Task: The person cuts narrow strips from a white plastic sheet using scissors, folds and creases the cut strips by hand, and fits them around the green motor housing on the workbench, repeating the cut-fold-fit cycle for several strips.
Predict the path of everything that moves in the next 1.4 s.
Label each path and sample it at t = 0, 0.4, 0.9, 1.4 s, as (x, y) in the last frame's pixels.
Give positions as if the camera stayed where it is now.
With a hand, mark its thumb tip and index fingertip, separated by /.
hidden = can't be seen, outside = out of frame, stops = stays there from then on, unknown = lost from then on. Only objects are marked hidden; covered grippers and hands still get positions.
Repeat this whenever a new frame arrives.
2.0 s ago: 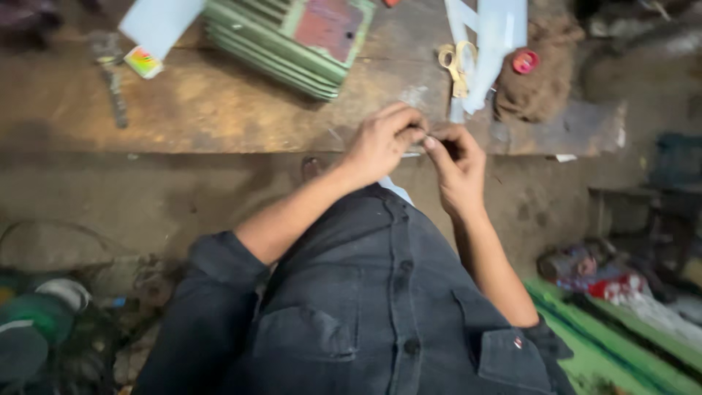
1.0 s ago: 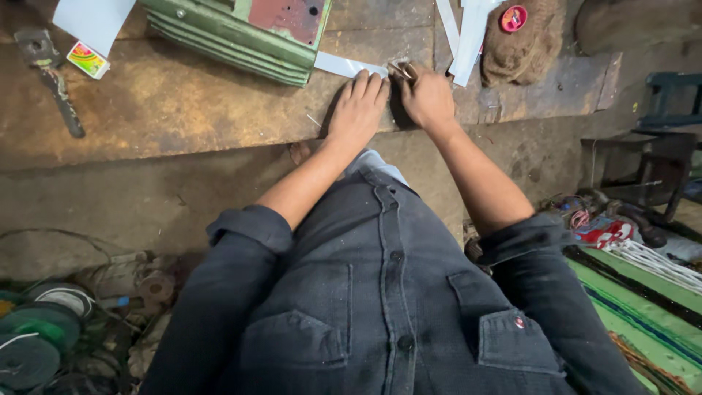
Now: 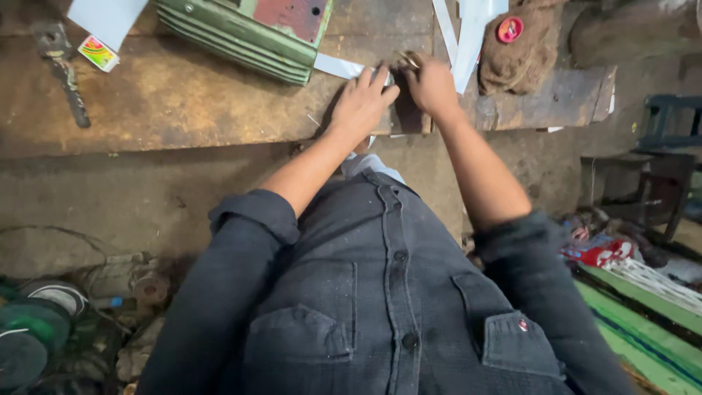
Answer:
gold-handled scissors: (412, 64) (433, 52) (435, 58) (398, 67)
narrow white plastic strip: (344, 69) (398, 73) (408, 30) (340, 45)
left hand: (379, 99)/(390, 87) (404, 133)/(403, 124) (396, 37)/(395, 28) (370, 91)/(377, 66)
right hand: (401, 65)/(404, 47) (405, 43)/(406, 43) (417, 44)/(426, 40) (387, 67)/(399, 59)

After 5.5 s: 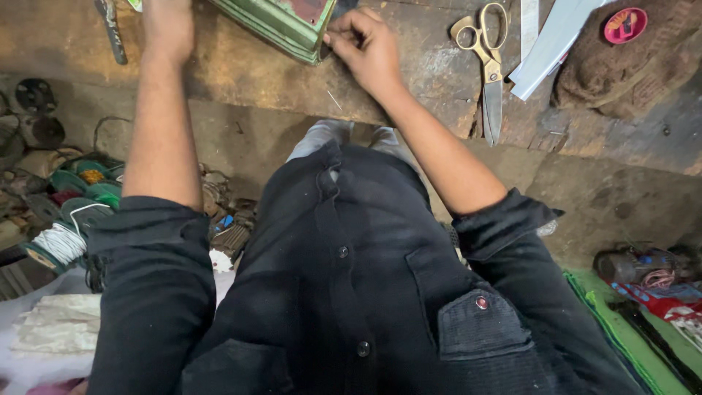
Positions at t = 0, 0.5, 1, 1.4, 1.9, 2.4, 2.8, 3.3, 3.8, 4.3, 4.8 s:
narrow white plastic strip: hidden hidden hidden hidden (389, 98) (344, 105) (341, 111) (315, 120) (277, 104) (242, 133) (264, 138)
right hand: (328, 34)/(338, 30) (320, 31)/(339, 17) (494, 53)/(520, 28) (523, 104)/(537, 80) (400, 99)/(404, 93) (358, 116)/(359, 103) (362, 89)/(374, 76) (327, 122)/(336, 116) (331, 118)/(341, 99) (245, 148)/(245, 141) (281, 134)/(286, 137)

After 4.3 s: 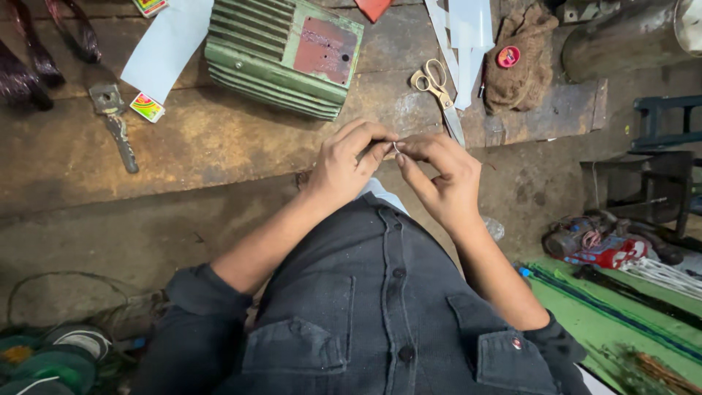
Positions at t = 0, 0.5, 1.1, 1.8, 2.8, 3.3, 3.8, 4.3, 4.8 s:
gold-handled scissors: (443, 99) (443, 99) (443, 99) (443, 99) (419, 112) (432, 104) (465, 121) (455, 116) (417, 112)
narrow white plastic strip: (394, 148) (397, 154) (426, 142) (445, 107) (379, 106) (373, 109) (451, 104) (372, 86) (381, 90)
left hand: (384, 143)/(388, 135) (397, 143)/(398, 135) (423, 138)/(420, 131) (438, 104)/(441, 94) (402, 141)/(409, 116) (412, 128)/(418, 120) (455, 144)/(440, 130) (425, 96)/(423, 90) (403, 128)/(414, 103)
right hand: (400, 157)/(406, 149) (411, 146)/(417, 146) (429, 146)/(432, 141) (442, 111)/(451, 109) (418, 111)/(424, 104) (429, 99)/(432, 99) (450, 106)/(460, 113) (447, 98)/(452, 102) (418, 107)/(426, 98)

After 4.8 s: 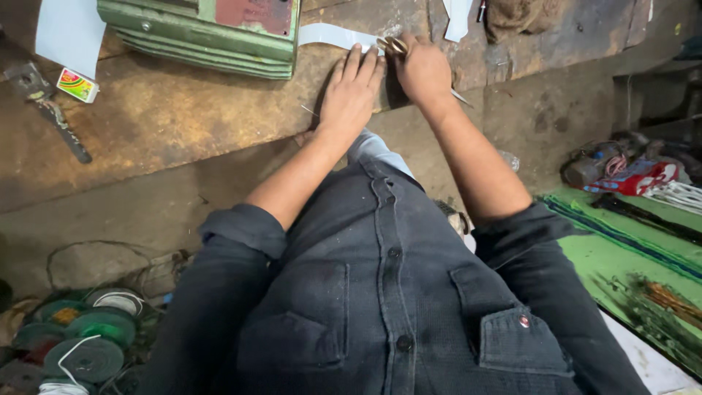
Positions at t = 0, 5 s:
gold-handled scissors: (401, 50) (443, 2)
left hand: (372, 82)/(382, 49) (165, 6)/outside
right hand: (391, 53)/(400, 40) outside

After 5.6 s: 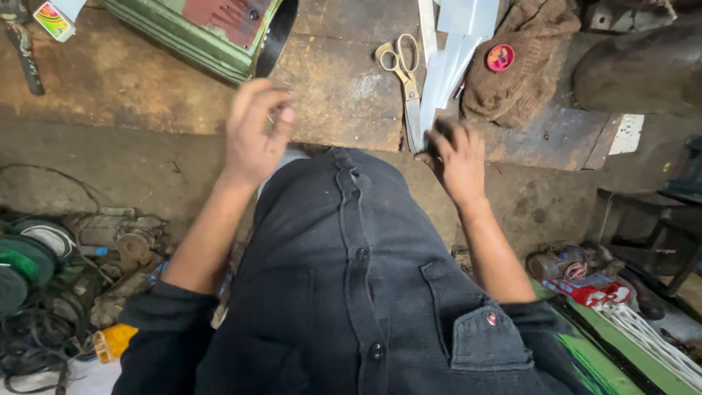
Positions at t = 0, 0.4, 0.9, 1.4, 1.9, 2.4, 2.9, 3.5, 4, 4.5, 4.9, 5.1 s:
gold-handled scissors: (409, 88) (409, 88) (409, 88) (409, 88) (409, 88) (409, 88) (409, 88) (409, 88) (409, 88) (409, 88) (409, 88) (391, 70)
narrow white plastic strip: (432, 108) (424, 120) (368, 119) (280, 109) (239, 162) (212, 163) (230, 164) (247, 167) (250, 165) (252, 176) (310, 100) (306, 95)
left hand: (290, 110)/(287, 98) (345, 142)/(343, 132) (358, 116)/(364, 102) (276, 106)/(281, 95) (239, 128)/(244, 114) (227, 146)/(238, 138) (221, 171)/(215, 133) (235, 149)/(237, 138) (252, 146)/(256, 139) (253, 140)/(256, 133) (294, 104)/(295, 95) (303, 103)/(307, 97)
right hand: (422, 155)/(433, 132) (424, 165)/(418, 153) (386, 119)/(391, 113) (288, 123)/(290, 113) (273, 128)/(278, 125) (234, 153)/(236, 152) (241, 155)/(246, 148) (253, 164)/(259, 156) (253, 159)/(263, 159) (275, 154)/(279, 146) (319, 104)/(334, 100) (338, 84)/(369, 61)

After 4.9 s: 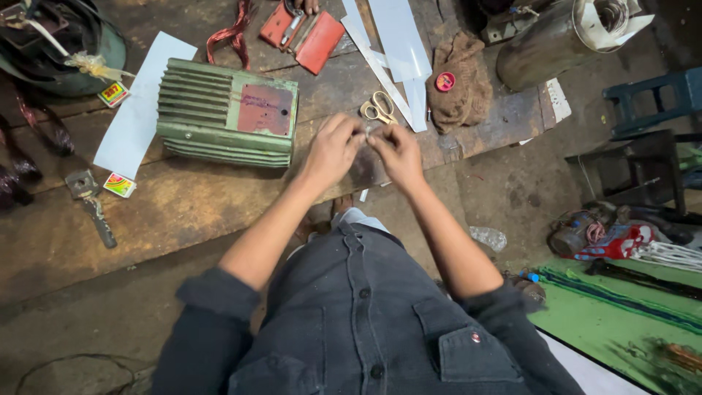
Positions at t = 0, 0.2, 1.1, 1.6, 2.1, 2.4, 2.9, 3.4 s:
gold-handled scissors: (385, 116) (384, 115) (374, 142) (380, 126) (399, 144) (386, 153) (372, 139) (372, 161)
narrow white plastic strip: (364, 134) (356, 135) (329, 138) (322, 143) (381, 167) (375, 171) (323, 135) (326, 133)
left hand: (360, 137)/(357, 130) (351, 145)/(353, 140) (352, 167)/(356, 144) (357, 155)/(363, 145) (369, 162)/(358, 152) (360, 138)/(358, 136) (353, 158)/(355, 145) (351, 162)/(354, 146)
right hand: (367, 137)/(376, 131) (372, 122)/(390, 96) (366, 141)/(364, 133) (366, 124)/(373, 121) (374, 136)/(376, 127) (374, 141)/(378, 131) (365, 138)/(375, 132) (370, 143)/(370, 136)

